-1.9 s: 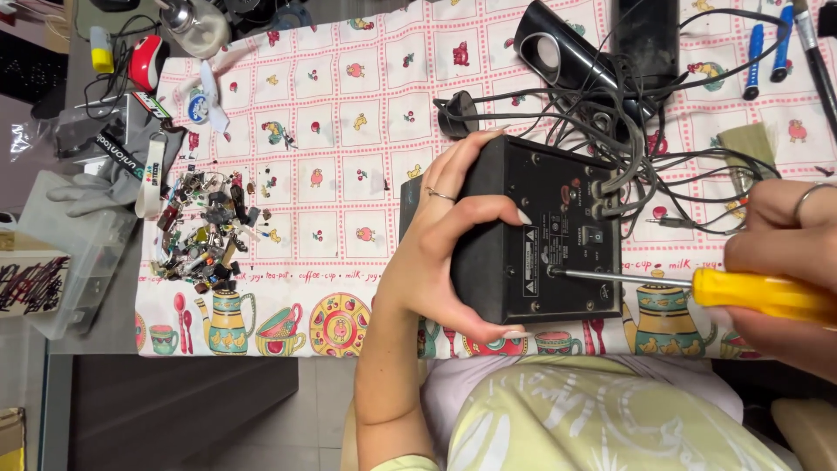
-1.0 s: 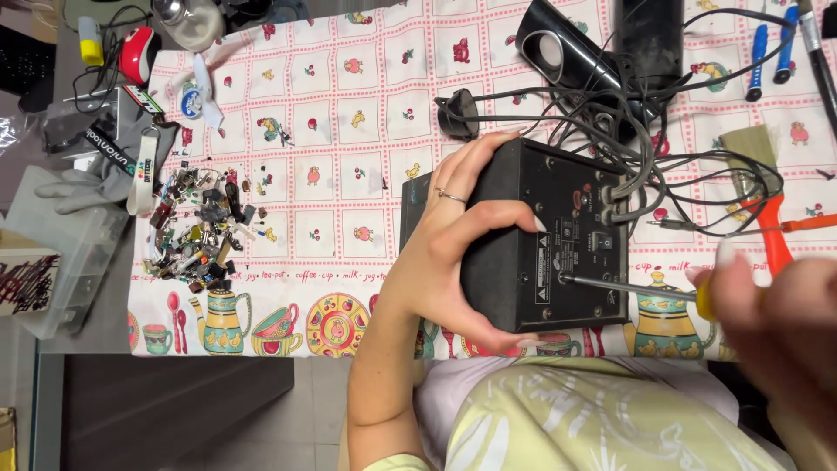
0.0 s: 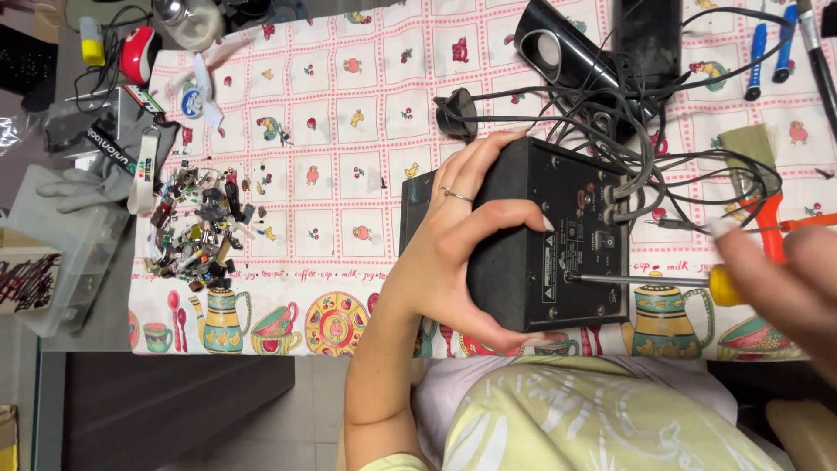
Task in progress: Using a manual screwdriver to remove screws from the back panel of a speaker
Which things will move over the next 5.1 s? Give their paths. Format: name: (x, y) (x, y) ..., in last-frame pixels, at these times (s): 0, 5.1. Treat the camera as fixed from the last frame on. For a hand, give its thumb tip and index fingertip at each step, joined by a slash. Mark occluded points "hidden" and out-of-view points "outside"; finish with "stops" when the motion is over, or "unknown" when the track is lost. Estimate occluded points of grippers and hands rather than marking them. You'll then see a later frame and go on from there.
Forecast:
yellow-handled screwdriver: (719, 284) (762, 271)
right hand: (758, 296)/(737, 231) (742, 282)/(771, 251)

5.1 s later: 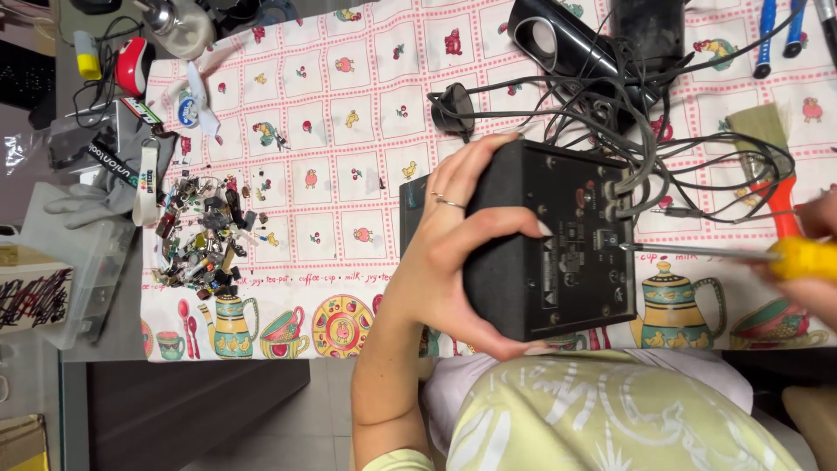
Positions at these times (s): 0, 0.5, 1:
yellow-handled screwdriver: (782, 259) (720, 283) (716, 251)
black box speaker: (536, 241) (510, 223) (504, 218)
left hand: (547, 341)/(542, 231) (511, 324)/(489, 216) (510, 315)/(495, 206)
right hand: (760, 271)/(792, 238) (767, 313)/(771, 267) (799, 255)/(765, 217)

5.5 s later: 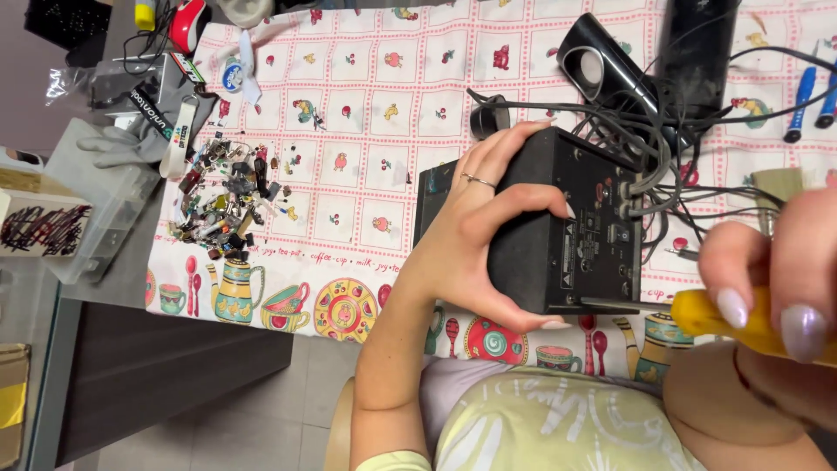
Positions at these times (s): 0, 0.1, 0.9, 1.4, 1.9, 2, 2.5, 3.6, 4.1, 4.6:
yellow-handled screwdriver: (691, 311) (701, 315) (735, 322) (712, 315) (660, 325) (653, 329) (665, 328) (703, 281) (692, 323) (697, 321)
black box speaker: (543, 225) (544, 227) (568, 231) (559, 229) (538, 223) (532, 222) (543, 225) (559, 229) (549, 226) (556, 229)
left hand: (562, 321)/(564, 212) (560, 322)/(561, 214) (556, 319)/(558, 217) (551, 322)/(553, 218) (516, 313)/(513, 211) (505, 312)/(504, 210) (524, 314)/(519, 211) (554, 322)/(557, 216) (546, 320)/(540, 215) (553, 323)/(554, 218)
right hand: outside outside outside (776, 352)/outside outside outside outside (728, 292)/(747, 314) (726, 343)/(733, 293) unknown

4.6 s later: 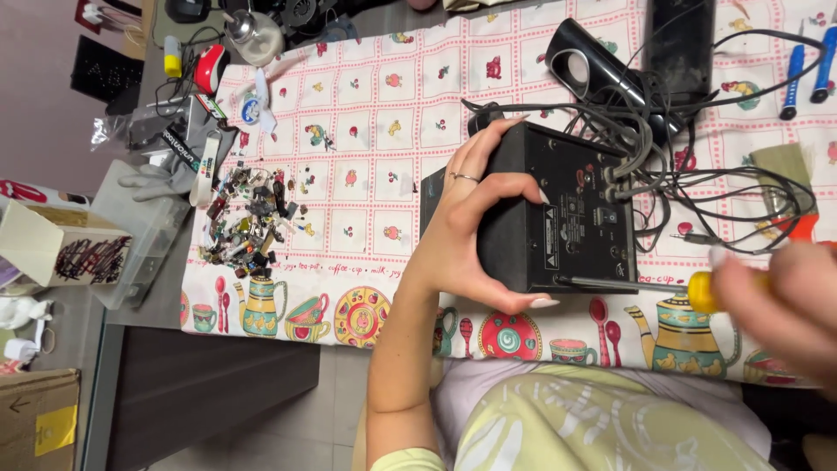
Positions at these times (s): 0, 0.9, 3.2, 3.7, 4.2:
yellow-handled screwdriver: (702, 298) (712, 296) hidden hidden (728, 319)
black box speaker: (541, 212) (548, 211) (543, 213) (555, 219) (559, 217)
left hand: (548, 301)/(538, 201) (553, 301)/(545, 199) (552, 302)/(542, 203) (563, 312)/(564, 211) (567, 309)/(568, 208)

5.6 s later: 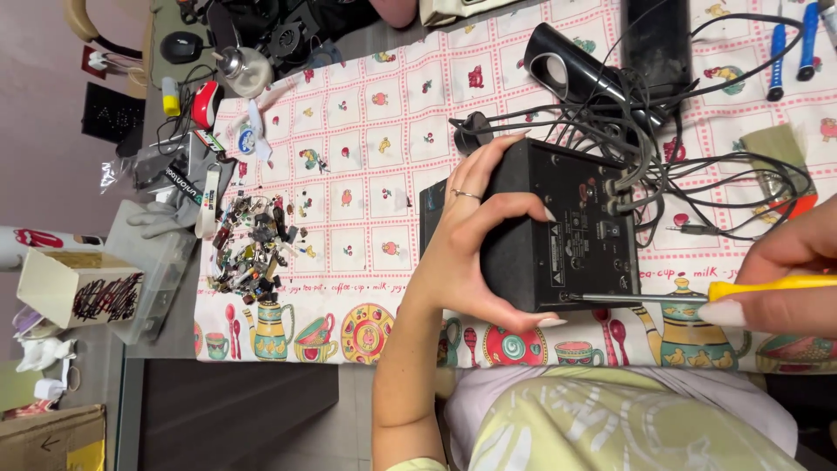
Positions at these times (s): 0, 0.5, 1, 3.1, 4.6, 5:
yellow-handled screwdriver: (719, 294) (708, 308) (694, 307) (792, 232) (604, 314) (610, 316)
left hand: (555, 315)/(545, 218) (550, 316)/(537, 218) (539, 312)/(520, 214) (560, 313)/(542, 214) stops
right hand: (713, 315)/(742, 330) (702, 328)/(729, 306) (761, 362)/(713, 264) (759, 236)/(755, 188) (570, 296)/(587, 291) (577, 301)/(586, 289)

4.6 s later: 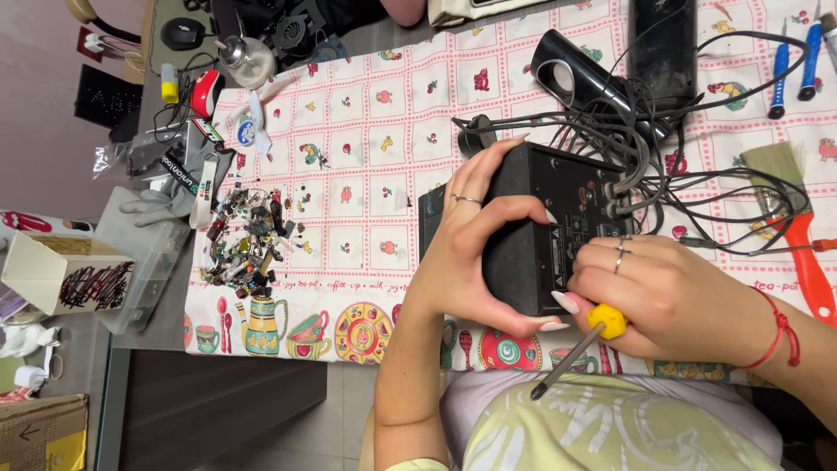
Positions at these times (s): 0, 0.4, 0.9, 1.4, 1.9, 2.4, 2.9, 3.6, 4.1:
yellow-handled screwdriver: (604, 322) (611, 324) (603, 327) (606, 336) (623, 346) (630, 351) (637, 331) (634, 340) (644, 346)
left hand: (557, 321)/(547, 219) (558, 320)/(548, 218) (552, 319)/(542, 218) (552, 320)/(539, 219) (554, 321)/(540, 219) (548, 318)/(537, 219) (544, 318)/(533, 218) stops
right hand: (571, 303)/(588, 298) (579, 308)/(588, 296) (562, 308)/(588, 297) (570, 305)/(580, 297) (579, 308)/(583, 298) (574, 316)/(577, 308) (565, 311)/(573, 306) (575, 316)/(577, 313) (592, 314)/(583, 315)

